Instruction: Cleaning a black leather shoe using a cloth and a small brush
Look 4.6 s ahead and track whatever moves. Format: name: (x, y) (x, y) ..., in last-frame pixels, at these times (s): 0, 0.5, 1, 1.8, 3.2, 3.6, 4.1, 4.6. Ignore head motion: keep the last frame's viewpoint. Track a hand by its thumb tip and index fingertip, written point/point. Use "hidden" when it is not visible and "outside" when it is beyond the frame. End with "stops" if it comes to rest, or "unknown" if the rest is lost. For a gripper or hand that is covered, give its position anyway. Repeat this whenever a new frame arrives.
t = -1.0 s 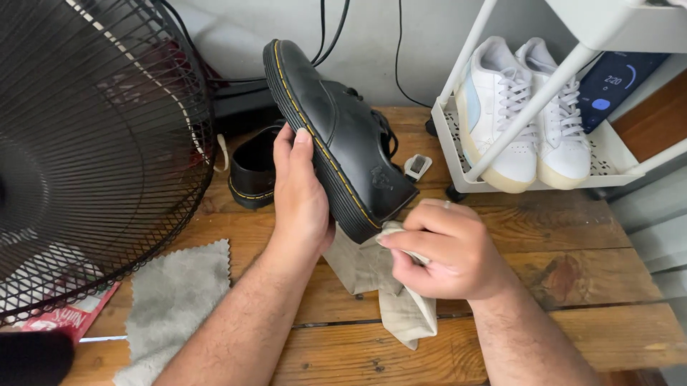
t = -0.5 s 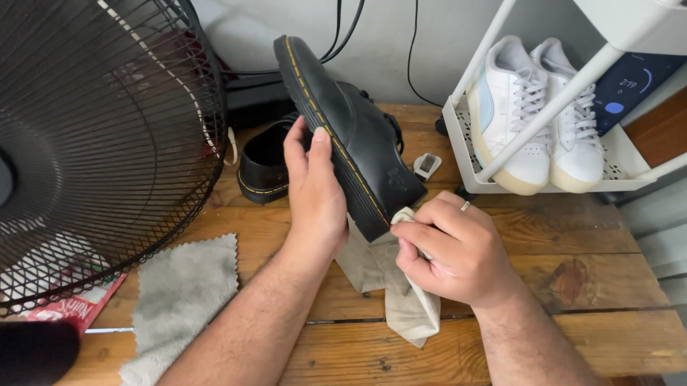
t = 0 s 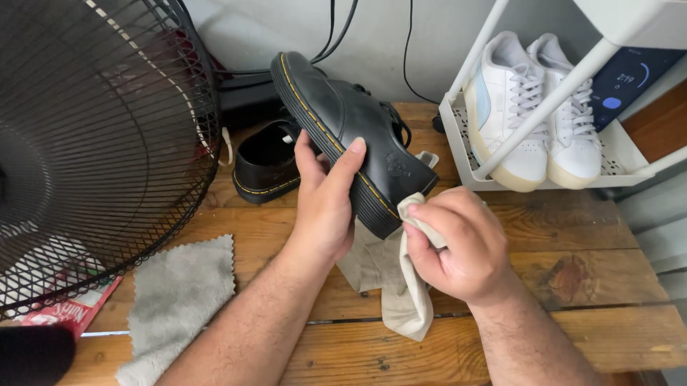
black leather shoe with yellow stitching: (352, 144) (363, 148) (364, 147) (362, 146) (378, 136) (353, 136) (382, 152) (354, 193)
beige cleaning cloth: (397, 273) (399, 280) (401, 280) (398, 277) (409, 283) (403, 270) (413, 283) (413, 283)
left hand: (359, 140)/(312, 125) (377, 154)/(322, 128) (375, 152)/(322, 128) (382, 156)/(325, 126) (384, 167)/(342, 115) (325, 132)/(317, 108) (353, 146)/(358, 128) (313, 170)/(337, 180)
right hand: (411, 220)/(405, 207) (406, 229)/(396, 233) (410, 239)/(408, 252) (406, 221)/(399, 205) (409, 238)/(406, 247) (414, 213)/(419, 202) (400, 214)/(432, 148) (465, 175)/(495, 110)

